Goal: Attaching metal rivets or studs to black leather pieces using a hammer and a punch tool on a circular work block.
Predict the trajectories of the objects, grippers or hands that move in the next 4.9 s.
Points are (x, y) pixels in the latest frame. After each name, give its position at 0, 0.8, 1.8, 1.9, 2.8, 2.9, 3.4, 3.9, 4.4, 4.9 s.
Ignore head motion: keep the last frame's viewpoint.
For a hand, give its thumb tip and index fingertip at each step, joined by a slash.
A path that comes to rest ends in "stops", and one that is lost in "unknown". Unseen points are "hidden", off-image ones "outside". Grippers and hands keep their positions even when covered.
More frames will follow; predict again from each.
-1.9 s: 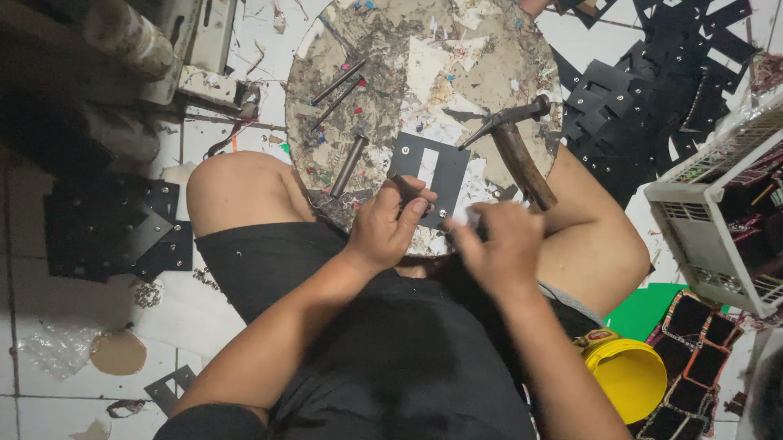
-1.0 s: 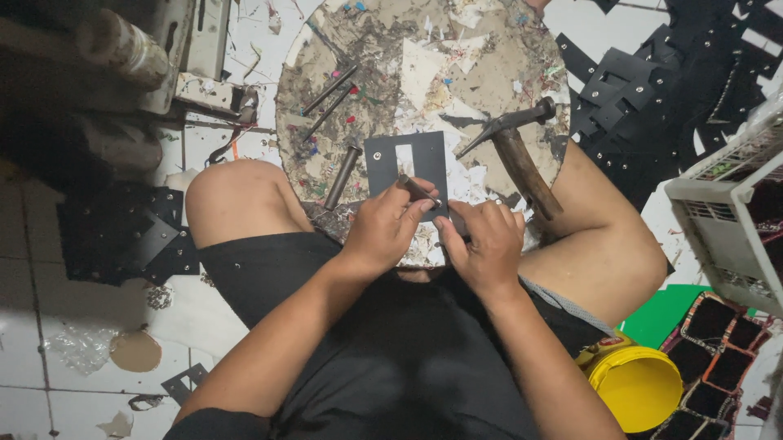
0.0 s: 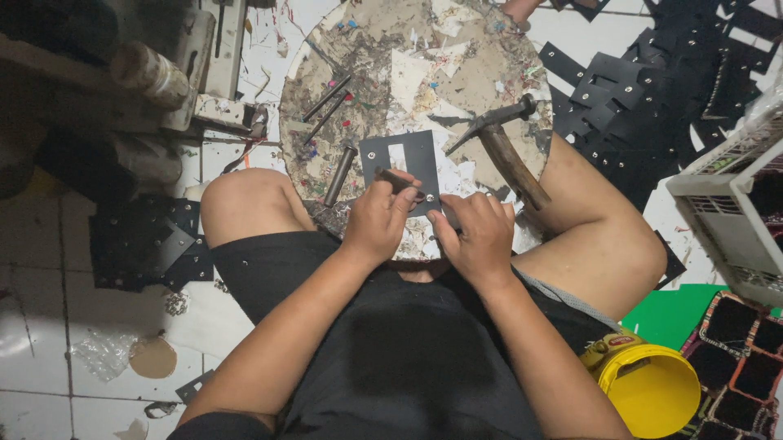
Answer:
long thick metal punch: (399, 182) (407, 192) (451, 221) (464, 216) (486, 207) (484, 206) (458, 210) (452, 210) (448, 206) (445, 207)
black slotted leather piece: (400, 172) (394, 180) (389, 188) (389, 188) (392, 186) (392, 185) (394, 182) stops
left hand: (408, 190)/(409, 181) (411, 201)/(416, 189) (424, 231)/(433, 214) (425, 229)/(435, 214) (419, 216)/(418, 201) (422, 217)/(424, 188) (421, 207)/(424, 184) (422, 206)/(423, 187) stops
right hand: (432, 213)/(443, 200) (436, 198)/(444, 205) (446, 222)/(440, 210) (448, 222)/(444, 211) (480, 205)/(481, 198) (474, 208)/(477, 197) (448, 211)/(451, 202) (443, 211)/(445, 201) (437, 209)/(441, 200) (434, 205)/(438, 201)

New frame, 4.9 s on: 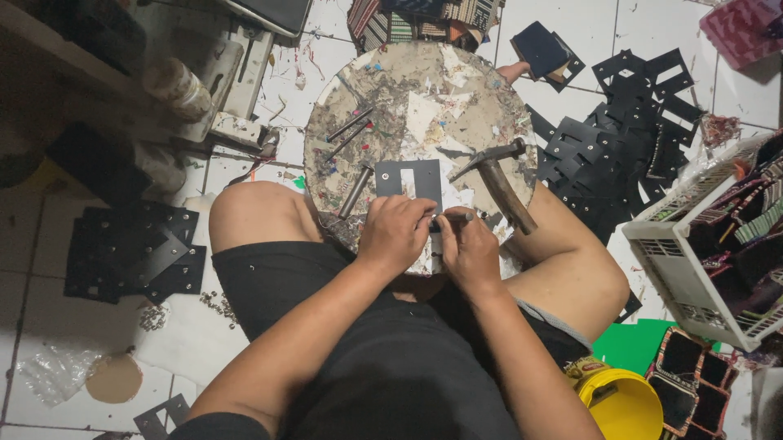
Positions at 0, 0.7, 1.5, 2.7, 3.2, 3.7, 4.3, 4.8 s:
long thick metal punch: (451, 220) (470, 216) (453, 232) (461, 214) (446, 208) (433, 211) (432, 213) (432, 205)
left hand: (428, 221)/(432, 207) (430, 220)/(434, 206) (430, 220)/(434, 207) (428, 221)/(435, 206) (426, 223)/(434, 206) (426, 227)/(431, 202) (445, 225)/(436, 218) (437, 214)/(443, 202)
right hand: (442, 218)/(446, 214) (459, 214)/(461, 210) (437, 228)/(443, 221) (452, 213)/(455, 208) (443, 215)/(449, 211) (434, 221)/(441, 215) (440, 251)/(443, 240) (437, 255)/(442, 238)

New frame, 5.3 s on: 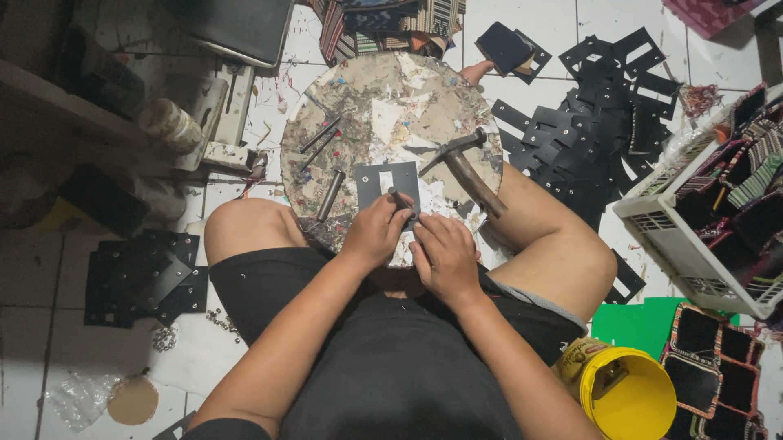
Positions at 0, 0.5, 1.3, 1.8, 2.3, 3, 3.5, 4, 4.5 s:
wooden-handled hammer: (465, 167) (465, 167) (464, 165) (478, 198) (454, 231) (490, 221) (478, 224) (445, 231) (489, 214)
long thick metal punch: (401, 203) (403, 206) (408, 213) (414, 217) (413, 219) (401, 207) (408, 213) (408, 214) (400, 203)
right hand: (411, 244)/(415, 227) (410, 244)/(414, 227) (464, 186)/(481, 173) (474, 221)/(484, 217) (451, 252)/(466, 243) (489, 241)/(493, 244) (476, 243)/(480, 242) (443, 253)/(459, 242) (488, 234)/(496, 233)

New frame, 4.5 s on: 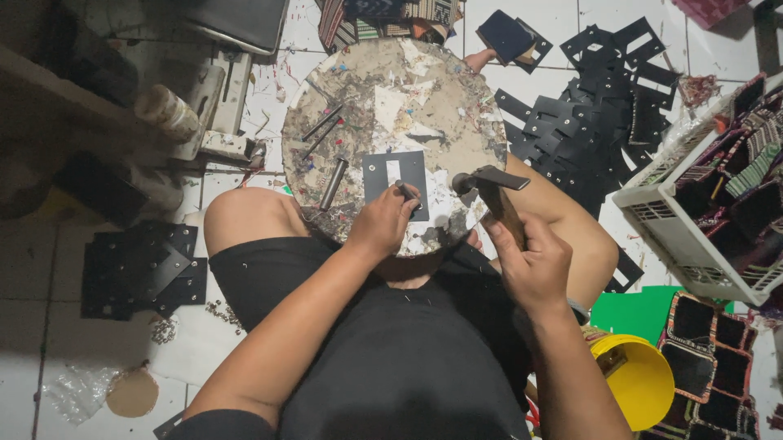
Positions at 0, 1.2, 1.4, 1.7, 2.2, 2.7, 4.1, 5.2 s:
wooden-handled hammer: (498, 202) (461, 214) (461, 218) (503, 205) (506, 211) (503, 211) (502, 214) (463, 144)
long thick metal punch: (406, 192) (419, 204) (417, 206) (398, 187) (402, 191) (403, 192) (399, 192) (361, 137)
left hand: (415, 202)/(414, 195) (415, 207)/(419, 204) (415, 208)/(419, 203) (409, 196)/(408, 190) (414, 198)/(414, 192) (414, 199)/(414, 194) (414, 198)/(413, 194) (316, 131)/(304, 116)
right hand: (497, 222)/(505, 221) (459, 232)/(471, 221) (457, 232)/(472, 223) (501, 222)/(504, 221) (503, 225)/(504, 225) (499, 224)/(502, 226) (499, 228)/(502, 228) (450, 158)/(461, 163)

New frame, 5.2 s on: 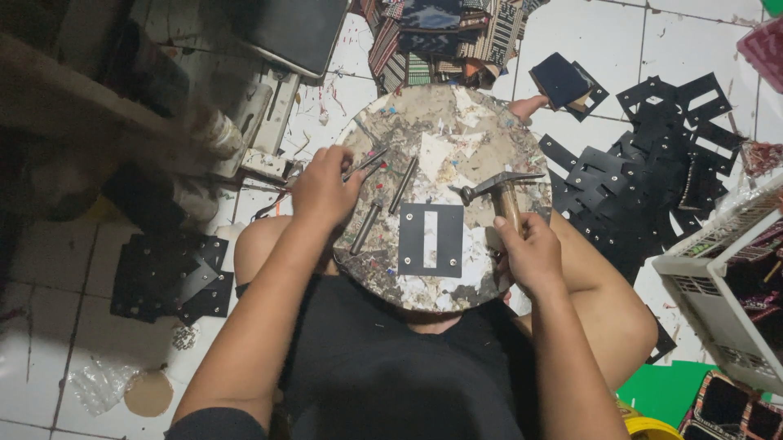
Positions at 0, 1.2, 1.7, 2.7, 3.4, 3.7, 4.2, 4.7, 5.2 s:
wooden-handled hammer: (508, 203) (507, 216) (511, 211) (511, 211) (511, 211) (510, 210) (561, 226) (526, 268) (557, 259)
thin metal punch: (368, 169) (374, 191) (420, 239) (441, 254) (450, 259) (457, 249) (466, 250) (453, 242) (440, 235)
left hand: (360, 176)/(350, 160) (374, 212)/(376, 196) (432, 254)/(433, 245) (451, 261)/(453, 254) (456, 263)/(457, 257) (462, 261)/(461, 255) (455, 265)/(458, 261) (457, 262)/(460, 259) (451, 251)/(451, 247)
right hand: (495, 223)/(504, 226) (499, 263)/(521, 242) (444, 304)/(449, 284) (444, 299)/(449, 278) (443, 299)/(449, 283) (501, 243)/(537, 221) (542, 263)/(579, 246) (532, 299)/(553, 270) (550, 291)/(579, 265)

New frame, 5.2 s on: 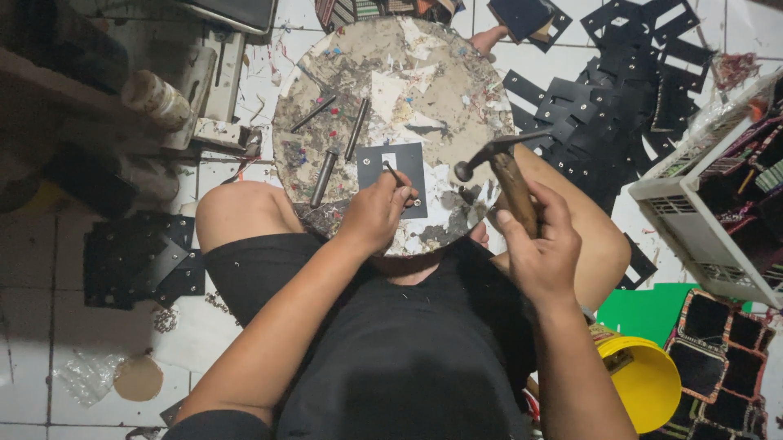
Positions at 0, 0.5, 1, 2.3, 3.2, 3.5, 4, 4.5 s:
wooden-handled hammer: (511, 180) (516, 199) (513, 201) (483, 196) (510, 205) (507, 205) (470, 224) (496, 208)
thin metal punch: (396, 176) (399, 187) (402, 187) (406, 185) (406, 203) (411, 210) (404, 201) (397, 192)
left hand: (406, 189)/(408, 187) (409, 195)/(413, 193) (412, 196)/(415, 197) (409, 196)/(412, 195) (408, 205)/(415, 203) (412, 211)/(417, 204) (416, 210)/(421, 205) (405, 200)/(409, 201)
right hand: (505, 211)/(530, 179) (512, 228)/(538, 201) (507, 229)/(532, 201) (486, 225)/(505, 188) (500, 239)/(527, 208) (505, 239)/(530, 208) (476, 253)/(485, 221) (499, 241)/(518, 209)

